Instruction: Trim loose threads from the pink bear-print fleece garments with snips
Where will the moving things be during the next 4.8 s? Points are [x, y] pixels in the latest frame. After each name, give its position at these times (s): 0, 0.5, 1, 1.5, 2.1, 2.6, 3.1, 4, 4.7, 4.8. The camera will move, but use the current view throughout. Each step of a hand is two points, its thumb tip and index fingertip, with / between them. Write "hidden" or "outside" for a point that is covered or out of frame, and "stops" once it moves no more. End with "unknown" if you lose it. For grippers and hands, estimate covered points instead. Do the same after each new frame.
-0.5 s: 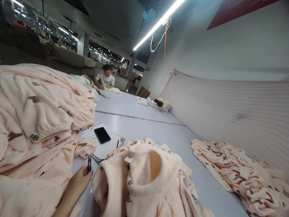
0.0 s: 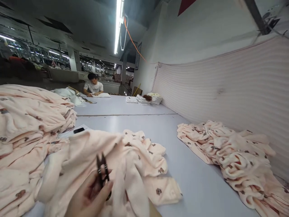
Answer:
black thread snips: [103, 174] outside outside outside outside outside outside outside outside outside
left hand: [119, 182]/[115, 173] outside outside unknown

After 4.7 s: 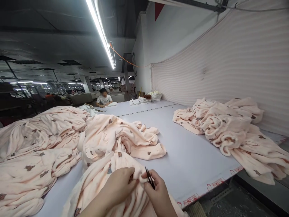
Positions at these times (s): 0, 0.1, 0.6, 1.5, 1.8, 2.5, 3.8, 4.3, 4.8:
black thread snips: [150, 179] [149, 181] [132, 183] [127, 178] [126, 180] [132, 179] [151, 200] [136, 206] [111, 201]
bunch of pink bear-print fleece garments: [117, 163] [117, 162] [115, 161] [112, 161] [112, 161] [116, 165] [117, 173] [109, 173] [105, 172]
left hand: [134, 180]/[131, 185] [130, 179]/[128, 185] [111, 177]/[116, 175] [107, 174]/[109, 179] [107, 174]/[110, 179] [110, 173]/[114, 176] [89, 187]/[106, 177] [110, 203]/[112, 208] [93, 207]/[100, 201]
right hand: [146, 181]/[144, 179] [147, 180]/[145, 178] [125, 185]/[125, 182] [123, 179]/[121, 176] [122, 180]/[120, 176] [126, 179]/[123, 177] [145, 203]/[144, 197] [132, 205]/[130, 210] [107, 201]/[104, 201]

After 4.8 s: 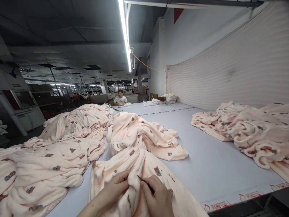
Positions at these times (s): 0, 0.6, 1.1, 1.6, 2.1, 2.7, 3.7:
black thread snips: [147, 184] [154, 175] [146, 179] [158, 178] [182, 194] [157, 194] [155, 178]
left hand: [133, 185]/[138, 182] [129, 177]/[134, 179] [131, 179]/[137, 178] [129, 163]/[131, 166] [143, 176]/[143, 178] [145, 184]/[147, 185] [133, 175]/[136, 177]
right hand: [143, 183]/[140, 183] [150, 174]/[148, 172] [143, 179]/[141, 177] [155, 174]/[153, 177] [174, 193]/[174, 190] [155, 194]/[154, 195] [153, 178]/[153, 179]

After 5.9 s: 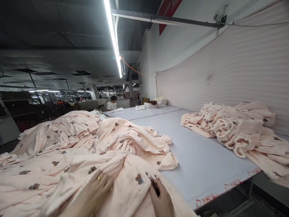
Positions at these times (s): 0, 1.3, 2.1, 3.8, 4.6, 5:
black thread snips: [155, 186] [136, 184] [139, 177] [149, 150] [158, 186] [165, 194]
bunch of pink bear-print fleece garments: [126, 163] [125, 162] [124, 162] [132, 154] [130, 163] [129, 168]
left hand: [102, 189]/[114, 181] [124, 184]/[127, 179] [121, 175]/[126, 174] [134, 165]/[136, 156] [127, 210]/[129, 209] outside/[143, 216]
right hand: [151, 184]/[150, 182] [130, 188]/[130, 183] [136, 176]/[133, 178] [145, 150]/[145, 154] [150, 185]/[151, 191] [157, 197]/[160, 202]

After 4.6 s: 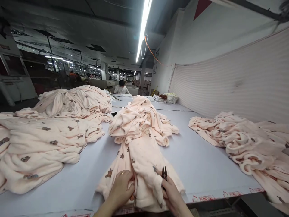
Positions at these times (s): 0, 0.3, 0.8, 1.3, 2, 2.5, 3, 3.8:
black thread snips: [164, 175] [173, 184] [181, 193] [176, 189] [174, 191] [177, 187] [156, 206] [169, 182]
bunch of pink bear-print fleece garments: [139, 148] [139, 152] [146, 152] [148, 151] [150, 150] [149, 153] [146, 152] [146, 150]
left hand: [130, 184]/[133, 184] [154, 207]/[148, 195] [152, 202]/[158, 200] unknown
right hand: [157, 172]/[156, 177] [165, 184]/[164, 189] [177, 194]/[174, 188] [176, 190]/[171, 182] [171, 192]/[167, 185] [173, 186]/[167, 182] [157, 203]/[155, 203] [168, 186]/[163, 181]

